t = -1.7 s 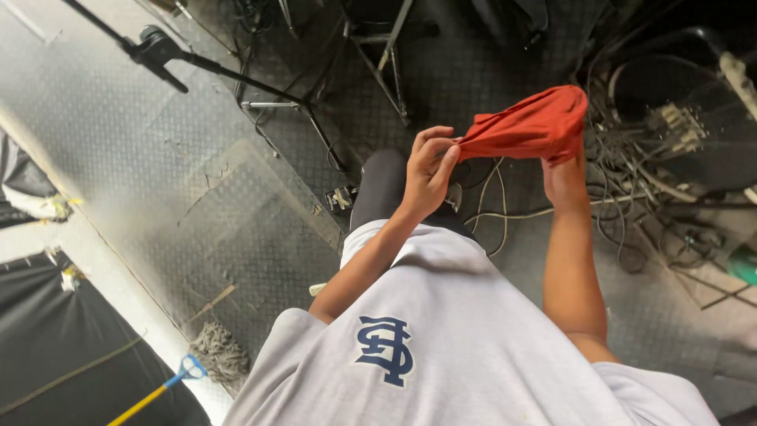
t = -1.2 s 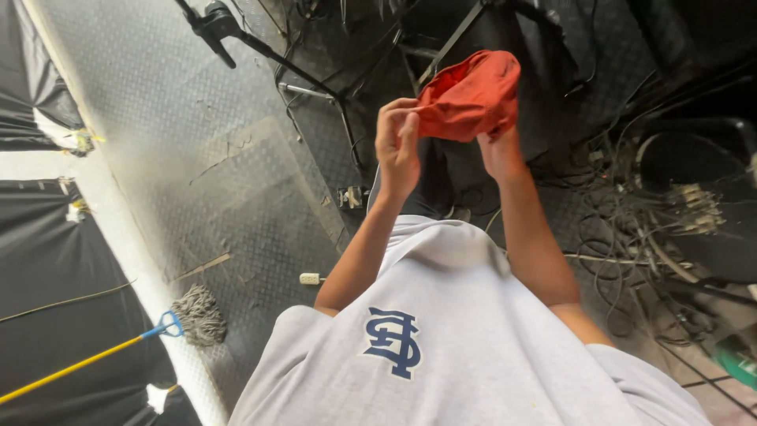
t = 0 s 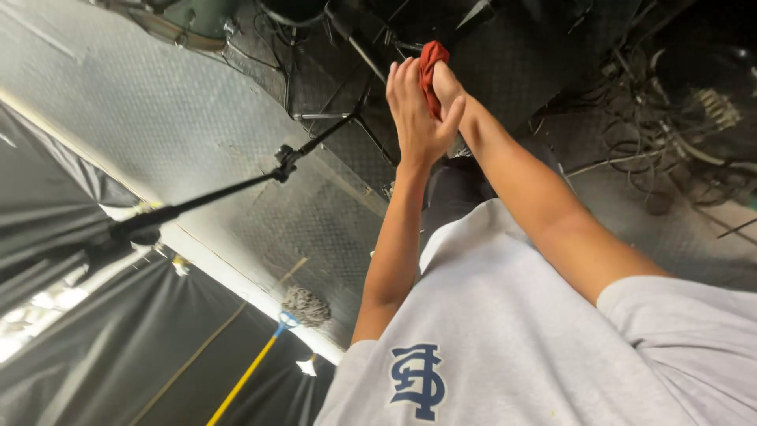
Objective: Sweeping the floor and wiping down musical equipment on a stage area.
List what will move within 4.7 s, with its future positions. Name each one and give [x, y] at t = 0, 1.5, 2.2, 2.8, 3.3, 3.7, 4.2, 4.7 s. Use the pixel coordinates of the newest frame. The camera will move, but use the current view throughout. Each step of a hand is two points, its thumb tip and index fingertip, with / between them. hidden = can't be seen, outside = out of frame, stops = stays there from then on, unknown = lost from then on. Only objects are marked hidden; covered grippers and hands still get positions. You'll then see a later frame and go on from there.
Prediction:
red cloth: [432, 73] outside outside outside outside outside outside outside
left hand: [458, 96]/[412, 60] [447, 58]/[435, 54] outside [228, 5]/outside [247, 7]/[240, 7] outside outside outside
right hand: [434, 46]/[411, 55] [496, 3]/outside outside outside outside outside outside outside

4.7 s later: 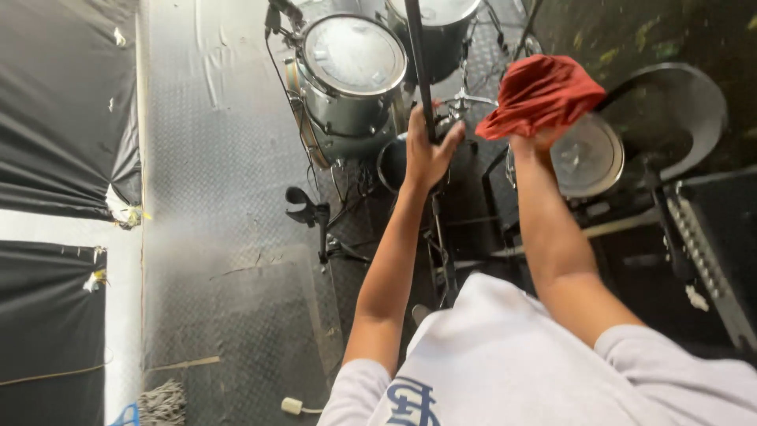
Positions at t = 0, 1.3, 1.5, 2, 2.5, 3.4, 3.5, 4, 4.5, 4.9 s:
red cloth: [541, 97] [439, 44] [428, 27] [434, 125] [470, 140] [468, 164] [458, 175] [447, 197] [484, 204] [408, 230]
left hand: [460, 129]/[433, 106] [427, 136]/[428, 123] [429, 143]/[446, 149] [439, 153]/[418, 139] [488, 167]/[463, 162] [454, 191]/[449, 187] [452, 195]/[442, 197] [482, 182]/[445, 179] [489, 190]/[455, 185] [434, 189]/[445, 203]
right hand: [581, 96]/[557, 64] [409, 61]/[410, 48] outside [429, 100]/[432, 68] [484, 108]/[461, 136] [477, 155]/[456, 156] [456, 175]/[445, 175] [443, 193]/[440, 194] [462, 209]/[458, 209] [425, 228]/[422, 230]

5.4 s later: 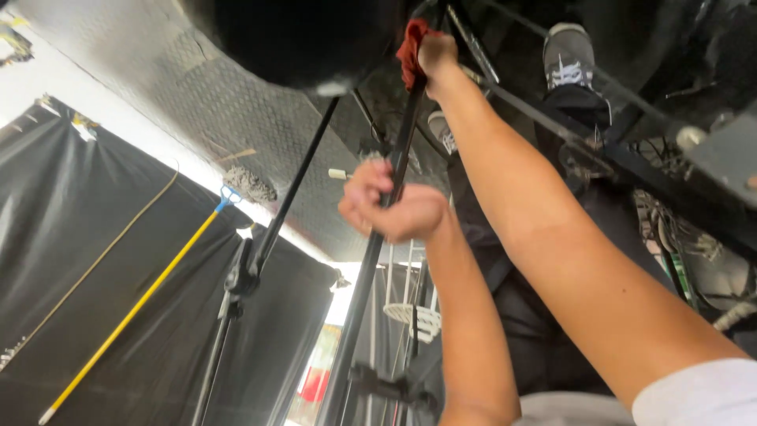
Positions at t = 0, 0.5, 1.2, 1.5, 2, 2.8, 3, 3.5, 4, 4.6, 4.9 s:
red cloth: [413, 51] [425, 46] [527, 243] [562, 388] outside outside outside outside outside outside outside
left hand: [351, 194]/[370, 196] [346, 187]/[388, 194] [373, 168]/[383, 162] [506, 330]/[559, 306] outside outside outside outside outside outside outside
right hand: [423, 35]/[411, 40] [427, 30]/[416, 60] [529, 246]/[493, 203] outside/[531, 377] outside outside outside outside outside outside outside

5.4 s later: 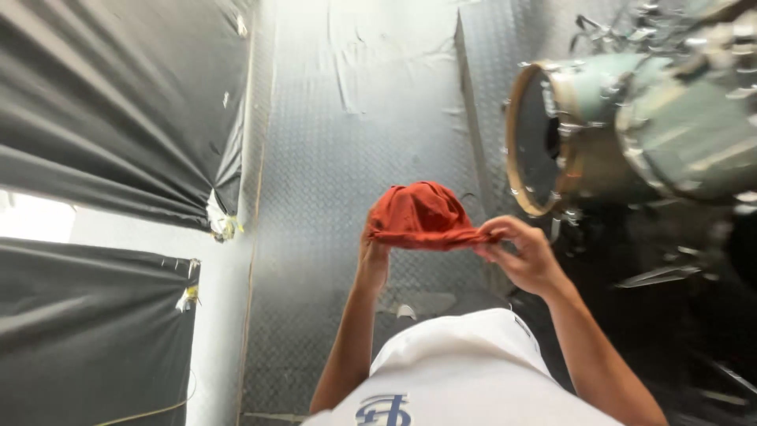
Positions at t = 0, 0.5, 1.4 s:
red cloth: [423, 218] [334, 135] outside
left hand: [381, 225]/[389, 193] [300, 128]/[323, 124] outside
right hand: [482, 247]/[481, 236] [372, 135]/[372, 132] outside

